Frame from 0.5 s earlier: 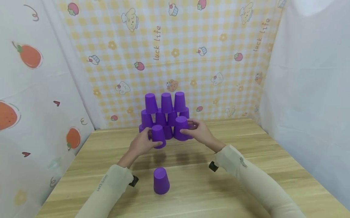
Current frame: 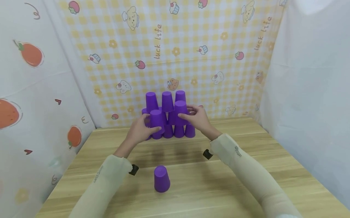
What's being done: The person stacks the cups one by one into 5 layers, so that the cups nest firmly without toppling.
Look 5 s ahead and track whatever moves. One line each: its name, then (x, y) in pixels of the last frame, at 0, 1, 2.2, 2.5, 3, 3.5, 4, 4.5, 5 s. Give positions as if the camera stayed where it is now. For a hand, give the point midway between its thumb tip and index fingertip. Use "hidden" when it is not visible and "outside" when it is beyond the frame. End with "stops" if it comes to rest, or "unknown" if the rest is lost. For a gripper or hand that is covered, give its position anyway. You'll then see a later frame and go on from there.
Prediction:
purple plastic cup: (157, 122) (156, 102) (154, 84) (155, 83) (157, 84) stops
purple plastic cup: (180, 113) (181, 95) (177, 83) (176, 83) (174, 85) stops
left hand: (153, 122) (153, 101) (150, 85) (151, 85) (154, 84) (154, 84) (153, 86) (149, 95) (153, 114)
right hand: (179, 110) (180, 92) (175, 80) (174, 80) (173, 81) (172, 81) (175, 81) (178, 84) (177, 103)

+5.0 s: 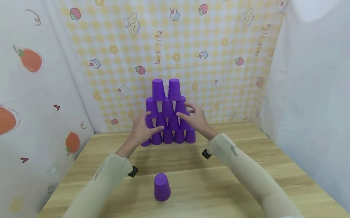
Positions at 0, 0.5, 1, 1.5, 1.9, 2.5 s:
purple plastic cup: (162, 187) (162, 187) (162, 184) (171, 142) (170, 89) (163, 70)
left hand: (154, 119) (155, 133) (155, 134) (152, 126) (156, 114) (162, 122)
right hand: (178, 108) (164, 155) (160, 182) (169, 139) (168, 83) (160, 64)

